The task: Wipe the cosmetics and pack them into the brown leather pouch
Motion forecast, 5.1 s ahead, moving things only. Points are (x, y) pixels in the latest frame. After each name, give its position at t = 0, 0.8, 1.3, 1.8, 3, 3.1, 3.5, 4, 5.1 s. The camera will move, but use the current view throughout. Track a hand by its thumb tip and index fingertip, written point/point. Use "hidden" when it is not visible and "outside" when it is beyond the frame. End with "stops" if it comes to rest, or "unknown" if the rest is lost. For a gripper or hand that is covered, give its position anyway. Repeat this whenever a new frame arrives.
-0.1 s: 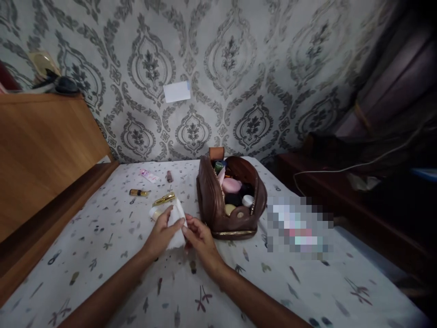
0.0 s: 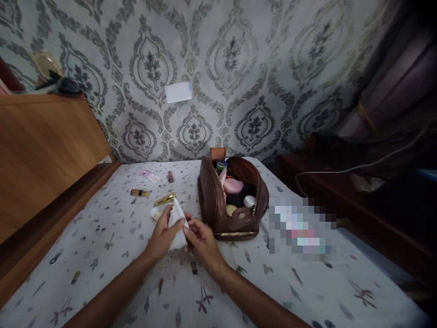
white wipe: (176, 232) (149, 232) (171, 240) (172, 243) (184, 221) (193, 224) (210, 228) (199, 226) (198, 225)
small white tube: (180, 213) (167, 233) (173, 217) (187, 222) (206, 237) (220, 240) (263, 222) (242, 170) (221, 177)
left hand: (185, 217)/(182, 210) (156, 204)/(158, 221) (185, 230)/(184, 225) (184, 231)/(180, 239) (197, 205)/(189, 206) (207, 208)/(198, 210) (222, 209)/(212, 212) (208, 209)/(202, 218) (208, 210)/(202, 221)
right hand: (182, 227)/(182, 231) (172, 245)/(173, 245) (180, 235)/(179, 224) (187, 221)/(187, 226) (232, 241)/(223, 252) (244, 239)/(231, 242) (281, 228)/(272, 215) (250, 166)/(246, 177) (228, 178)/(220, 173)

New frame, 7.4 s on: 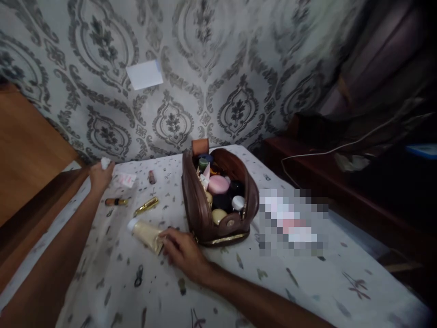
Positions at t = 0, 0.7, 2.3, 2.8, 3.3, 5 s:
white wipe: (105, 164) (153, 298) (117, 248) (114, 263) hidden (127, 264)
pink and purple tube: (124, 179) (150, 231) (151, 255) (145, 256) (227, 165) (214, 165)
left hand: (115, 162)/(113, 167) (152, 287)/(160, 281) (133, 236)/(131, 244) (117, 227)/(119, 234) unknown
right hand: (162, 242)/(157, 243) (156, 261)/(149, 255) (164, 255)/(159, 264) (145, 318)/(159, 266) (232, 174)/(233, 168) (221, 170)/(217, 168)

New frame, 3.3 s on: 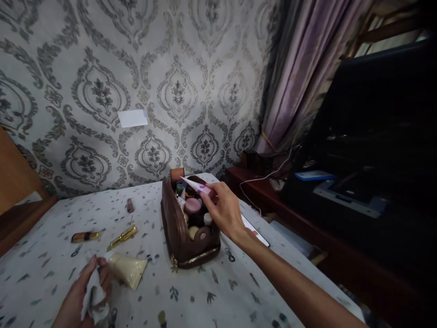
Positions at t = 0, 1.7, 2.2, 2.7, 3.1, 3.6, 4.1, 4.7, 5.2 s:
white wipe: hidden (102, 296) (102, 298) (77, 291) (56, 285) (106, 267) (112, 267) (91, 265) (100, 270)
pink and purple tube: (199, 188) (189, 189) (188, 188) (189, 188) (189, 189) (199, 192) stops
cream tube with white cap: (128, 269) (128, 269) (128, 269) (128, 269) (128, 269) (128, 269) (132, 266) (119, 279) (124, 279)
right hand: (202, 193)/(202, 189) (194, 191)/(192, 190) (188, 190)/(188, 187) (194, 191)/(191, 190) (195, 191)/(192, 193) (146, 299)/(134, 305) (142, 299)/(133, 278) (140, 299)/(133, 266) (146, 283)/(136, 282)

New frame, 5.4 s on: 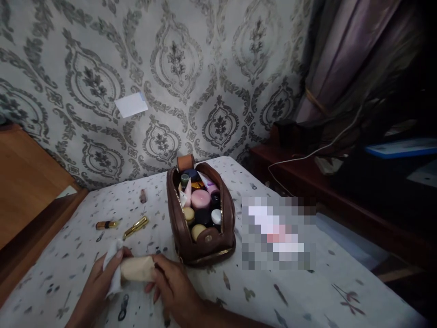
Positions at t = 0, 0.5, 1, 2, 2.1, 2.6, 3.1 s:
white wipe: (113, 264) (121, 298) (129, 278) (133, 250) (130, 249) (119, 245) (117, 249)
cream tube with white cap: (137, 269) (142, 276) (137, 322) (146, 269) (145, 270) (138, 270) (140, 267)
left hand: (123, 246)/(129, 254) (127, 287)/(133, 260) (144, 272)/(143, 268) (149, 245)/(141, 244) (145, 238)/(138, 244) (131, 231)/(135, 239) (131, 231)/(137, 235)
right hand: (148, 267)/(140, 273) (145, 269)/(147, 260) (142, 281)/(149, 275) (140, 282)/(142, 268) (143, 274)/(141, 265) (150, 271)/(141, 272) (136, 302)/(141, 282)

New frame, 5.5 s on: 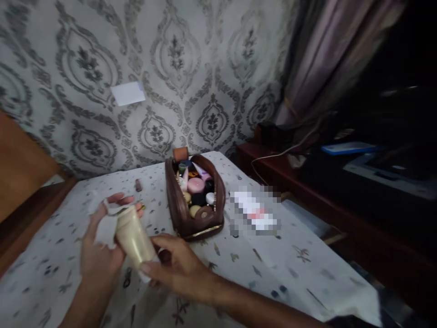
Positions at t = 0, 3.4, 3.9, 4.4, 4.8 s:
white wipe: (106, 228) hidden (173, 243) (168, 252) (165, 258)
cream tube with white cap: (137, 242) (190, 221) (212, 174) (199, 167) (193, 169)
right hand: (133, 271)/(140, 262) (171, 241)/(173, 225) (195, 191)/(198, 190) (196, 176)/(201, 165) (190, 173)/(195, 167)

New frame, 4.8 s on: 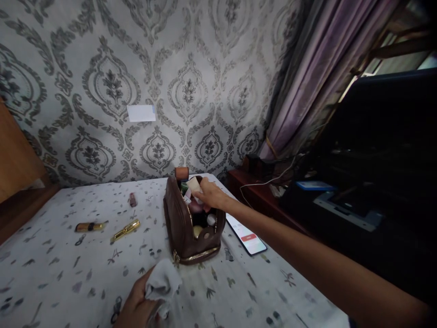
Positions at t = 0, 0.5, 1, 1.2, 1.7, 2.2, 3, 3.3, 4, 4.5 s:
white wipe: (163, 282) (167, 283) (155, 269) (137, 254) (93, 230) (122, 217) (132, 248) (143, 245) (139, 259) (135, 272)
slim gold cosmetic tube: (126, 231) (126, 231) (126, 231) (126, 231) (126, 231) (126, 231) (140, 244) (143, 245) (136, 257) (143, 265)
left hand: (159, 296)/(157, 274) (159, 298)/(163, 271) (153, 283)/(158, 259) (136, 264)/(137, 238) (102, 221)/(101, 221) (129, 208)/(127, 211) (147, 230)/(140, 231) (154, 234)/(150, 220) unknown
right hand: (195, 193)/(198, 188) (196, 193)/(197, 197) (172, 213)/(168, 218) (138, 278)/(136, 284) (140, 261)/(135, 267) (140, 264)/(135, 269) (140, 265)/(137, 250) (145, 269)/(141, 262) (146, 258)/(143, 258) (146, 249)/(152, 240)

